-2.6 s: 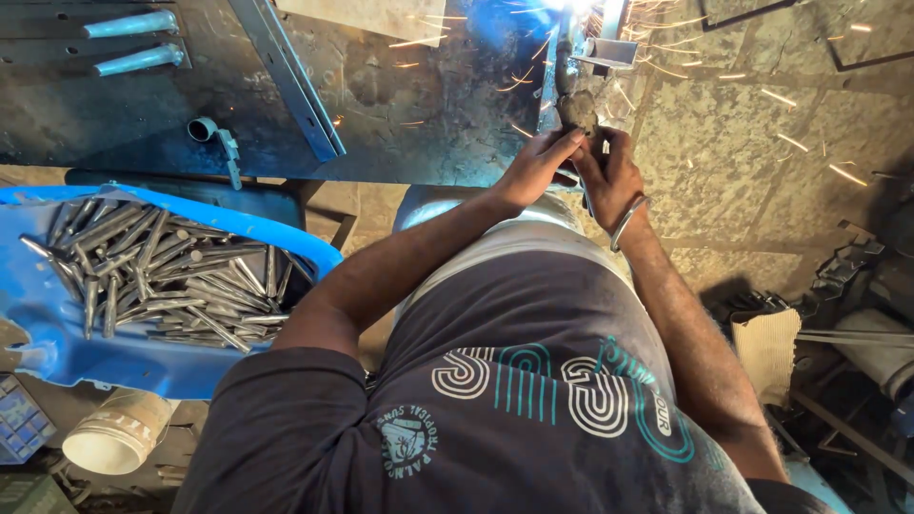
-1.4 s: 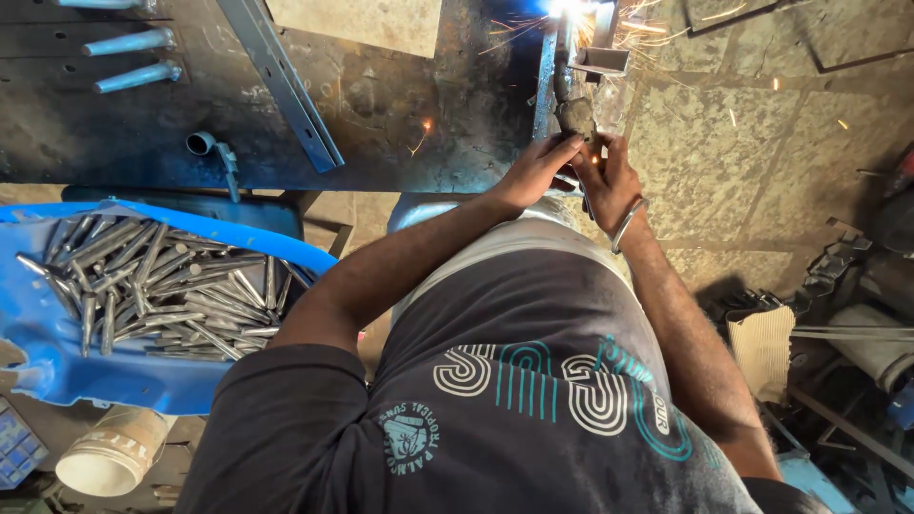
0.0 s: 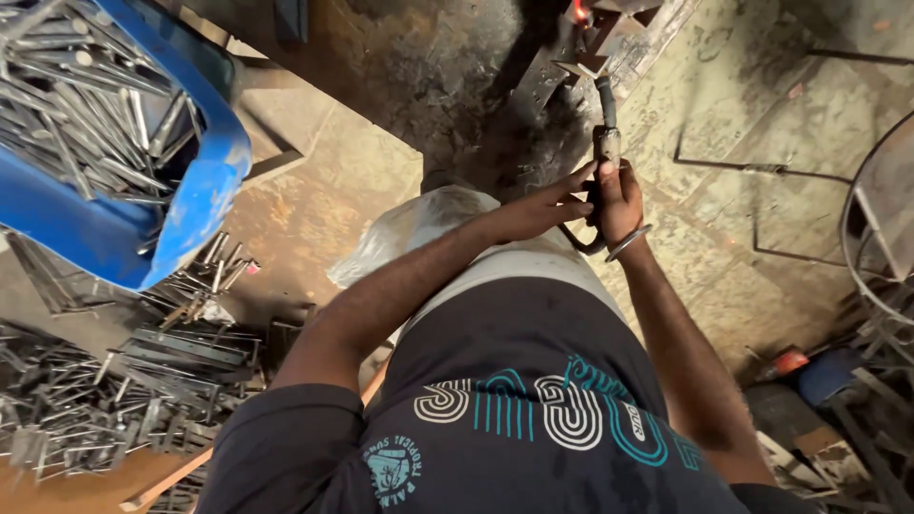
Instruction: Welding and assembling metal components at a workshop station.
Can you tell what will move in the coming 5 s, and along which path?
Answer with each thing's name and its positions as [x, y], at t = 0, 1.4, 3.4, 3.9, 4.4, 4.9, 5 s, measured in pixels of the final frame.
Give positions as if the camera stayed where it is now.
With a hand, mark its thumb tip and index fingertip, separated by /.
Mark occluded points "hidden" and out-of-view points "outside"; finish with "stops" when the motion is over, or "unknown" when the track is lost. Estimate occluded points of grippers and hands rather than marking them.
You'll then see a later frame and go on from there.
MIG welding torch with black cable: [607, 147] [594, 135] hidden hidden outside outside outside
left hand: [592, 208]/[600, 156] [577, 191]/[582, 146] [759, 101]/[736, 99] outside outside outside outside
right hand: [609, 161]/[599, 165] [586, 150]/[589, 153] unknown

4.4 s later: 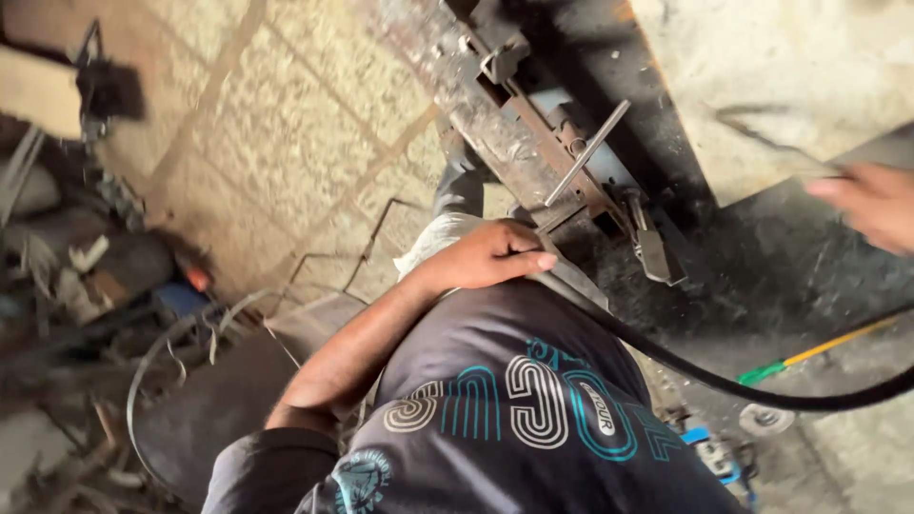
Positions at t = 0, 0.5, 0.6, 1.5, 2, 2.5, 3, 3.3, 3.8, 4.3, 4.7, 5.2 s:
MIG welding torch with black cable: [843, 174] [637, 131] [631, 128] [627, 133] [626, 137] [626, 133] [627, 135] [626, 135] [627, 135] [631, 133] stops
left hand: [547, 264]/[520, 269] [579, 285]/[545, 295] [581, 288]/[555, 295] [578, 291]/[552, 297] [578, 292]/[556, 297] [576, 294]/[543, 302] [574, 293]/[552, 298] [574, 294]/[553, 294] [574, 295]/[562, 288] [574, 294]/[558, 293] [575, 295]/[563, 288] [575, 295]/[559, 295]
right hand: [780, 181]/[820, 178] [650, 150]/[670, 99] [645, 148]/[666, 96] [643, 145]/[659, 97] [641, 144]/[657, 97] [647, 139]/[666, 95] [643, 141]/[661, 97] [646, 141]/[665, 98] [645, 141]/[662, 97] [649, 138]/[666, 97] stops

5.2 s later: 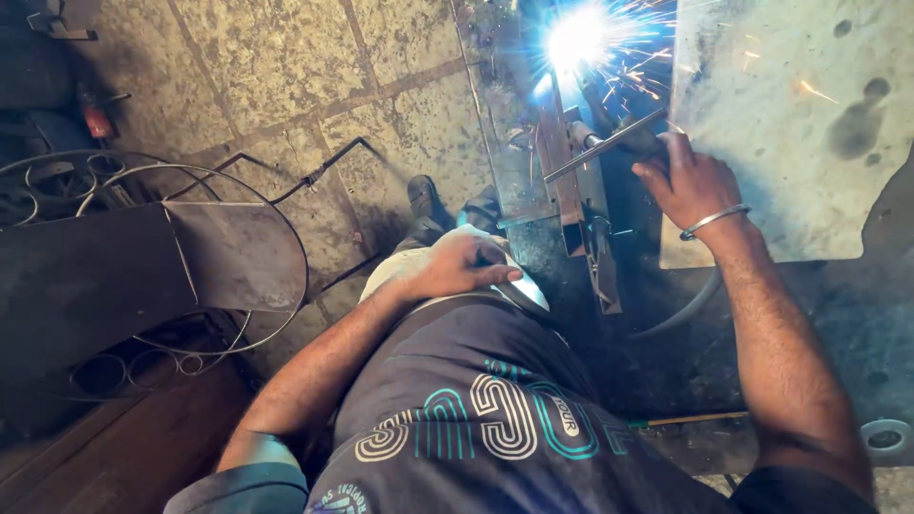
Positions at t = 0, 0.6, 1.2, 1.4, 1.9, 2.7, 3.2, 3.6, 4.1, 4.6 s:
MIG welding torch with black cable: [643, 140] [642, 137] [705, 131] [821, 201] [791, 377] [791, 377] [791, 377] hidden hidden hidden
hinged steel jig clamp with T-handle: [566, 153] [566, 153] [566, 153] [566, 153] [566, 153] [566, 153] [556, 133] [564, 149] [552, 160] [552, 163]
left hand: [516, 279]/[499, 276] [515, 279]/[495, 275] [520, 277]/[497, 277] [529, 282]/[492, 278] [520, 360]/[551, 351] [508, 66]/[527, 31] [532, 62]/[566, 26] [528, 65]/[561, 31] [514, 55]/[550, 30] [517, 55]/[553, 29]
right hand: [637, 169]/[667, 137] [638, 166]/[666, 135] [705, 152]/[719, 131] [811, 236]/[799, 220] [669, 408]/[653, 405] [584, 149]/[657, 164] [572, 148]/[575, 131] [541, 293]/[551, 294] [536, 128]/[555, 142] [499, 153]/[515, 173]

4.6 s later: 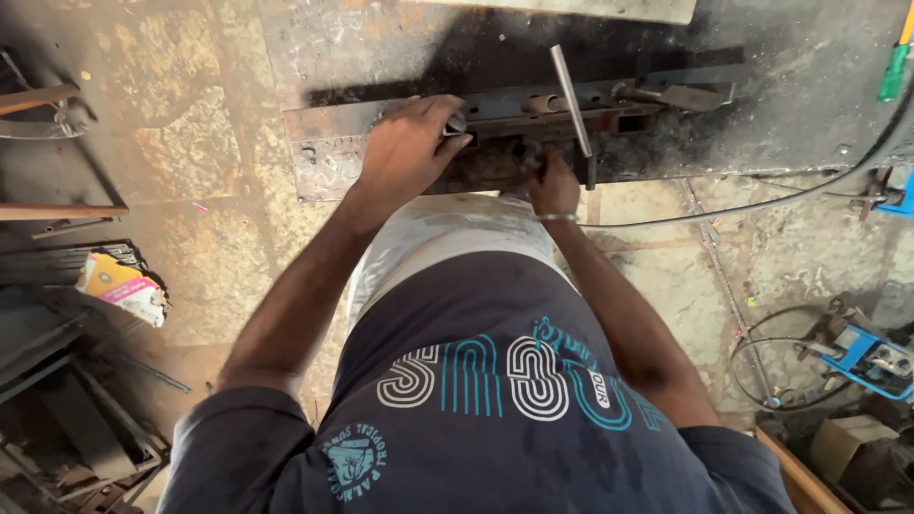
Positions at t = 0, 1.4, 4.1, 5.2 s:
flat steel bracket with two pins: [526, 97] [526, 97] outside outside
hinged steel jig clamp with T-handle: [550, 120] [537, 102] [539, 119] [539, 119]
left hand: [470, 143]/[457, 110] [471, 122]/[441, 98] unknown
right hand: [525, 168]/[547, 156] [484, 63]/[488, 41] outside outside

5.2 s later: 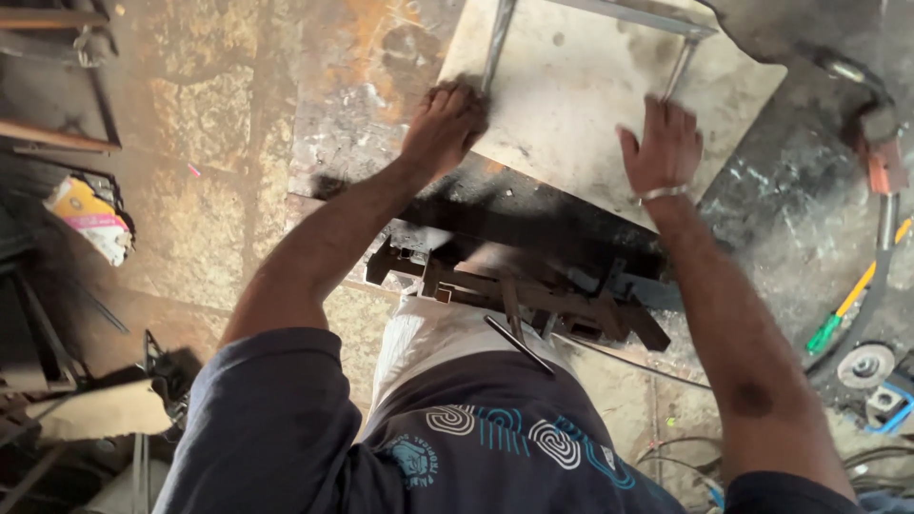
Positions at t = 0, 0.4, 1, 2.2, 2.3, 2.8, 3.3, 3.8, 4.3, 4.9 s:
flat steel bracket with two pins: [607, 14] [590, 7] [588, 17] [614, 51] [619, 51] [573, 23] [491, 21] [496, 24] [596, 12] [624, 26]
left hand: [483, 133]/[482, 125] [478, 104]/[468, 113] [476, 90]/[468, 91] [480, 107]/[467, 106] [480, 108]/[466, 107] [471, 101]/[460, 102] [267, 91]/[267, 90] [280, 128]/[292, 133] [503, 85]/[479, 93] [493, 97]/[489, 72]
right hand: [619, 137]/[645, 104] [607, 26]/[618, 14] [602, 29]/[614, 20] [633, 169]/[666, 164] [632, 169]/[664, 165] [591, 50]/[616, 16] [485, 44]/[504, 53] [486, 42]/[507, 34] [588, 33]/[608, 17] [636, 163]/[678, 128]

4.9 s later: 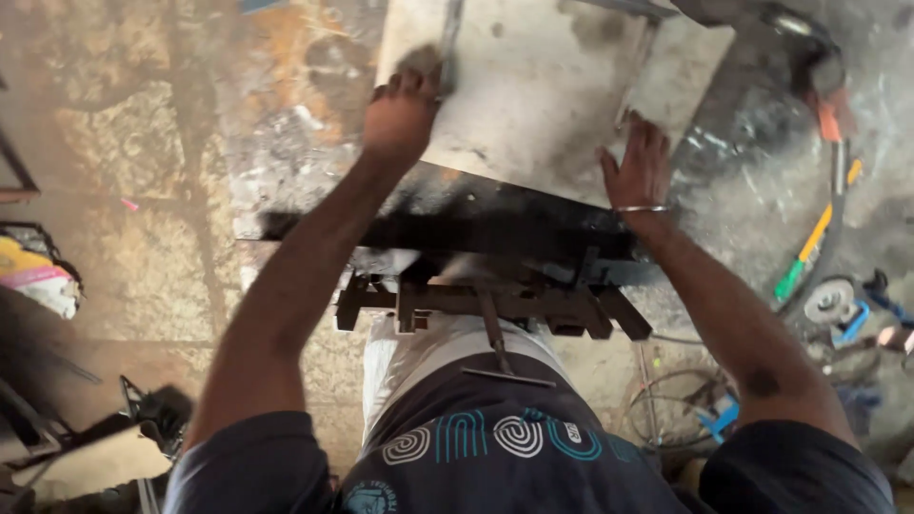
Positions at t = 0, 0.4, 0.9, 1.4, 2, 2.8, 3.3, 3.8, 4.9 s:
flat steel bracket with two pins: [564, 4] [547, 18] outside [575, 57] [640, 161] hidden hidden hidden hidden
left hand: [437, 101]/[427, 73] [436, 118]/[435, 85] [443, 121]/[435, 98] [461, 112]/[441, 112] [492, 140]/[459, 121] [404, 271]/[382, 247] [329, 286]/[321, 261] [340, 300]/[341, 270] [361, 294]/[346, 256]
right hand: [595, 147]/[633, 107] [591, 163]/[617, 121] [593, 159]/[621, 119] [645, 154]/[660, 160] [716, 147]/[725, 141] unknown

